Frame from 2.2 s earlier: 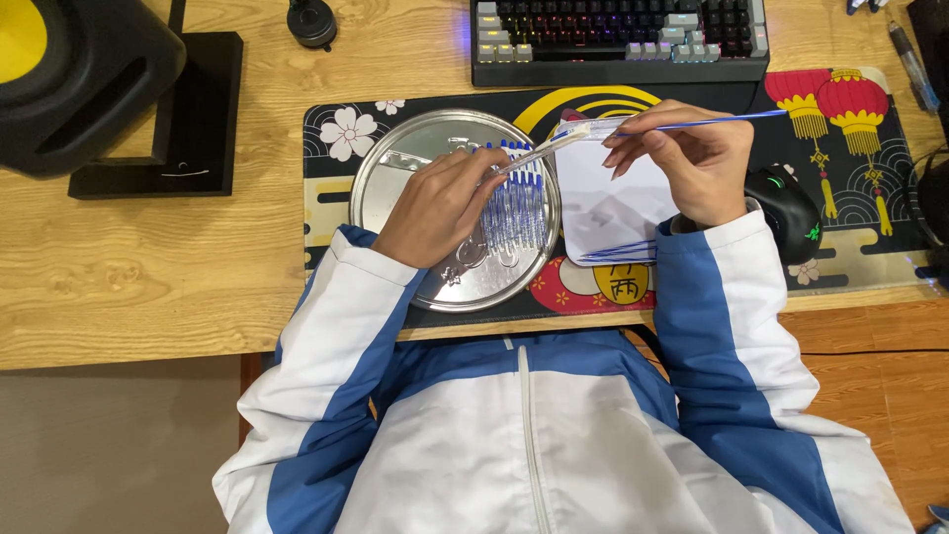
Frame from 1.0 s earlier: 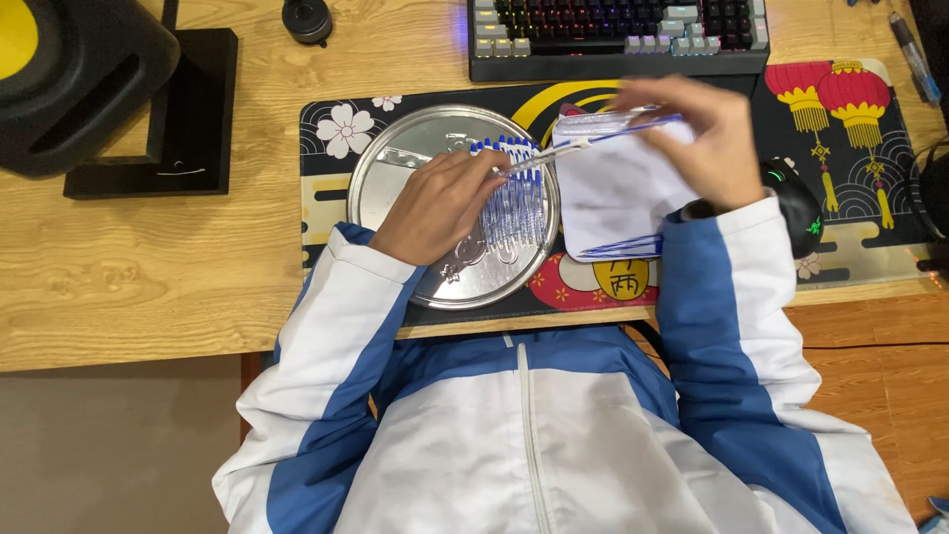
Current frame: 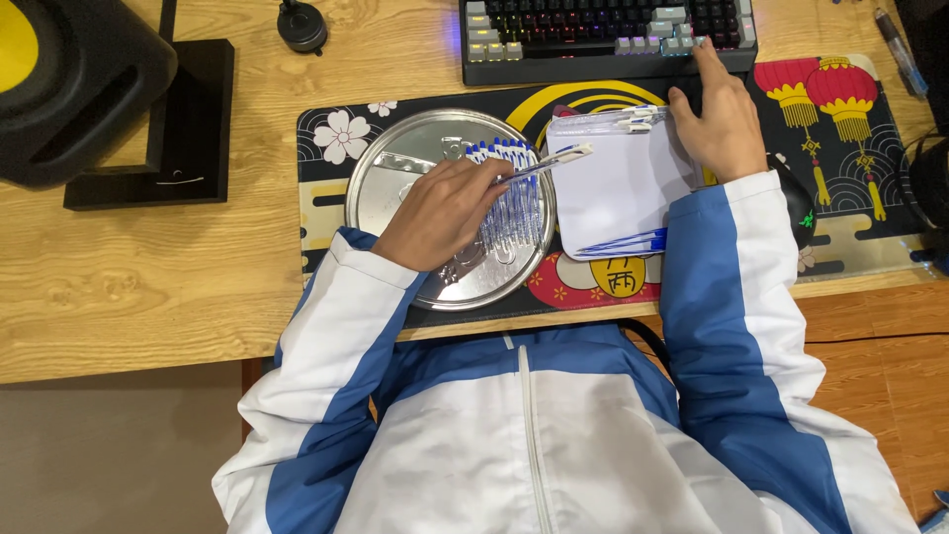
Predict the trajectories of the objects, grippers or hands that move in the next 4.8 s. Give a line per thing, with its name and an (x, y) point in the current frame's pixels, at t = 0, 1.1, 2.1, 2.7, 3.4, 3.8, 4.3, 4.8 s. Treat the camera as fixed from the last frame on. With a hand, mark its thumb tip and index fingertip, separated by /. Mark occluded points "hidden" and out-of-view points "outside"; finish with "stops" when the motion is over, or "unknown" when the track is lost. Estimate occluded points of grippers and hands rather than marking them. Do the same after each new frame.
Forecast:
blue pen plunger: hidden hidden hidden hidden hidden (674, 236) (679, 206) (669, 204)
thin blue ink refill: hidden hidden hidden hidden (623, 247) (623, 247) (617, 211) (612, 215)
right hand: (675, 91)/(697, 46) (675, 91)/(697, 48) (673, 91)/(693, 51) (676, 124)/(682, 95) (687, 240)/(673, 228) (689, 237)/(680, 231) (681, 218)/(673, 208) (668, 218)/(664, 203)

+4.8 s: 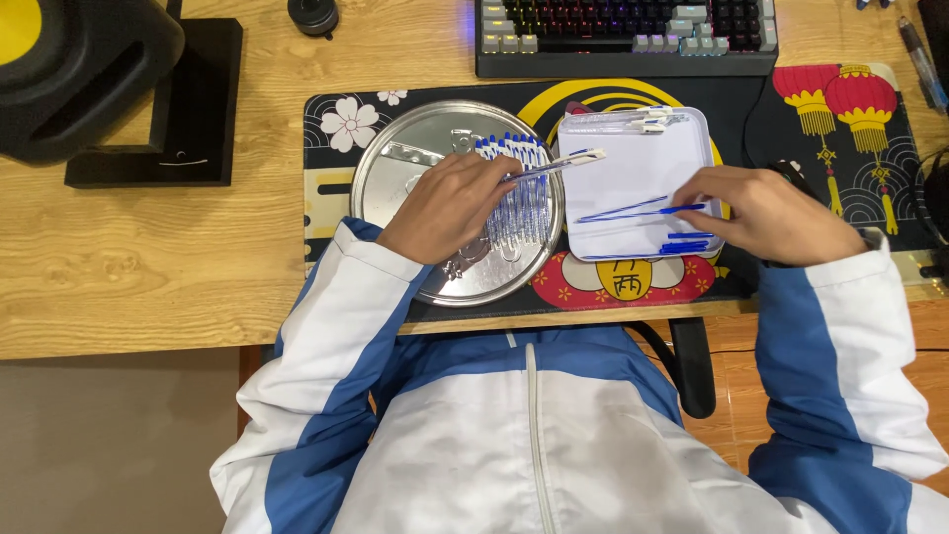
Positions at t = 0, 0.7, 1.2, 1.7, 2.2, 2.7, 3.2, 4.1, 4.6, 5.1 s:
blue pen plunger: (682, 208) (708, 221) (672, 190) (629, 245) (629, 243) (653, 129) (637, 135) (629, 139) (617, 161) (573, 177)
thin blue ink refill: (623, 209) (623, 209) (623, 209) (620, 251) (623, 250) (627, 248) (627, 248) (627, 248) hidden hidden
thin blue ink refill: (623, 217) (624, 238) (624, 238) (621, 255) (624, 255) (628, 254) (628, 254) hidden hidden hidden
right hand: (680, 222)/(676, 207) (703, 233)/(672, 220) (656, 205)/(660, 188) (615, 252)/(608, 247) (616, 253)/(600, 247) (628, 136)/(637, 127) (623, 135)/(620, 134) (613, 142)/(609, 137) (626, 179)/(575, 157) (602, 179)/(573, 174)

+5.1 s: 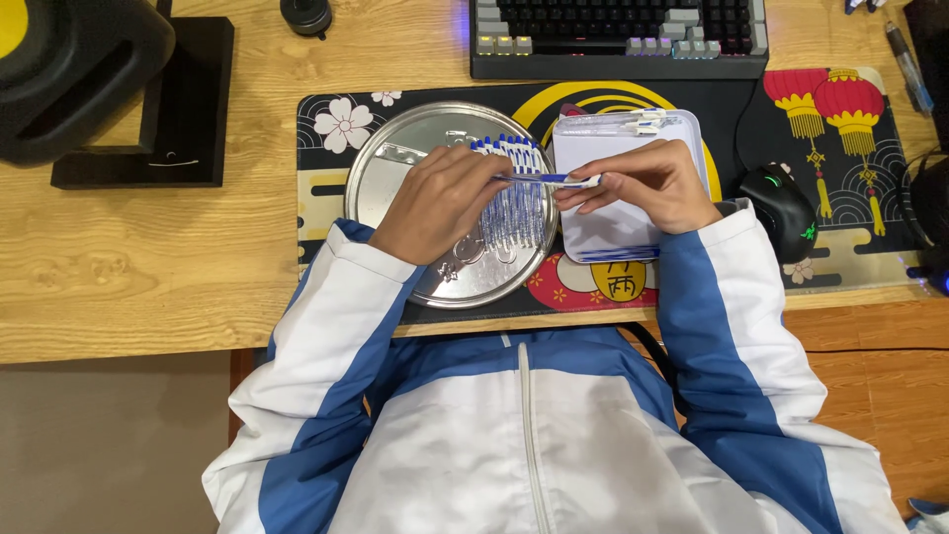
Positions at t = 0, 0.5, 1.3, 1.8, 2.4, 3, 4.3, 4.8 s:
clear pen barrel with white clip: (546, 178) (551, 184) (518, 154) (479, 189) stops
blue pen plunger: (569, 179) (575, 184) (539, 127) (476, 153) stops
left hand: (497, 186)/(512, 170) (504, 193)/(515, 179) (506, 195)/(519, 166) (475, 203)/(466, 155) (475, 195)/(460, 163) (482, 191)/(462, 181) (483, 190)/(465, 183) (487, 185)/(469, 166)
right hand: (599, 181)/(570, 176) (565, 191)/(550, 168) (577, 169)/(559, 119) (581, 159)/(559, 146) (573, 179)/(561, 198) (572, 183)/(558, 205) (611, 147)/(585, 176) (664, 159)/(662, 140)

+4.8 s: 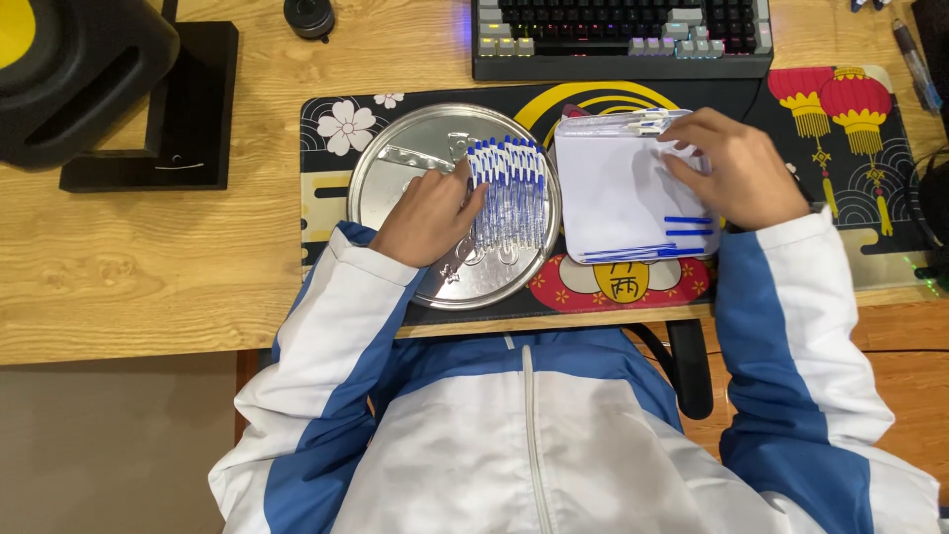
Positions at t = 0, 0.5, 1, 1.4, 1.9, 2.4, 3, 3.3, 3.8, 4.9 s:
clear pen barrel with white clip: (623, 128) (623, 128) (625, 133) (690, 111) (573, 172) (560, 181) (549, 164) stops
left hand: (487, 186)/(470, 168) (475, 179)/(464, 169) (474, 176)/(463, 162) (470, 161)/(480, 148) (508, 182)/(523, 152) (512, 196)/(523, 183) (508, 188)/(513, 173) stops
right hand: (665, 159)/(663, 140) (643, 159)/(649, 140) (645, 156)/(655, 138) (714, 109)/(724, 102) (588, 179)/(595, 154) (588, 182)/(590, 163) (683, 122)/(680, 119) (683, 138)/(681, 128) (674, 139)/(677, 129) (671, 147)/(676, 137)

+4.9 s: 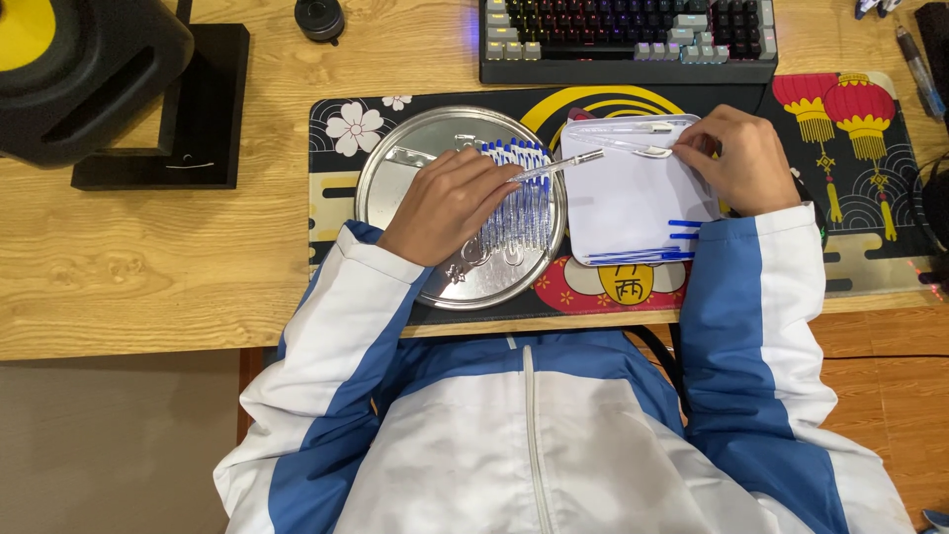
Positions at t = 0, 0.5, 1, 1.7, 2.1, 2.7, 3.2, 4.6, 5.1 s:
right hand: (677, 150)/(682, 141) (676, 155)/(678, 142) (679, 148)/(680, 141) (686, 151)/(693, 149) (714, 103)/(716, 101) (675, 141)/(670, 137) (678, 132)/(666, 126) (611, 237)/(602, 225) (606, 254)/(605, 246)

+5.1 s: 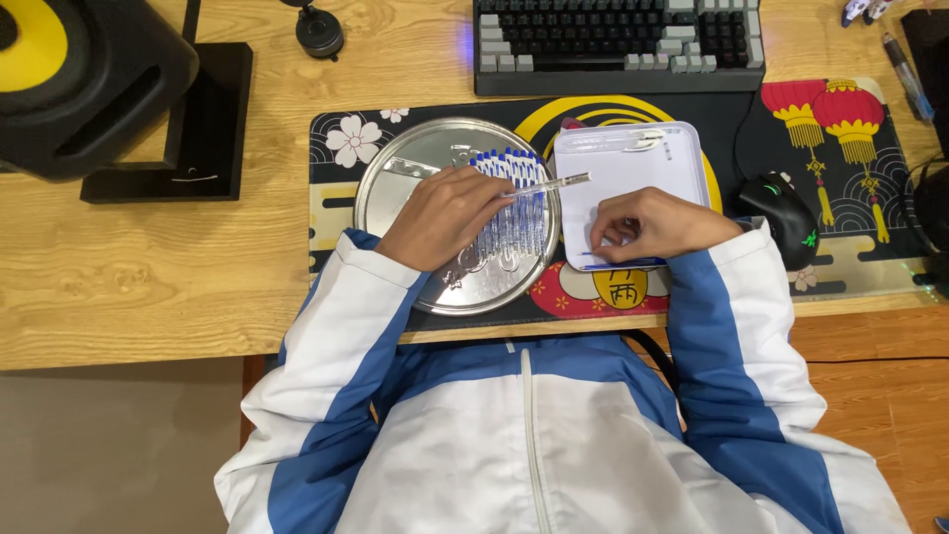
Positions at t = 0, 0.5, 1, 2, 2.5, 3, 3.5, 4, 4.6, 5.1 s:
thin blue ink refill: (626, 255) (617, 232) (623, 215) (682, 171) (649, 191) (552, 172) hidden hidden hidden hidden
blue pen plunger: (681, 226) (681, 226) (681, 226) (681, 226) (681, 226) (681, 226) (681, 207) (688, 219) (595, 163) (607, 171)
right hand: (600, 259)/(598, 251) (599, 238)/(600, 225) (606, 218)/(616, 205) (655, 169)/(640, 178) (619, 198)/(600, 199) (684, 209)/(681, 181) (680, 219)/(694, 211) (688, 230)/(704, 223) (591, 167)/(584, 158) (599, 175)/(587, 171)

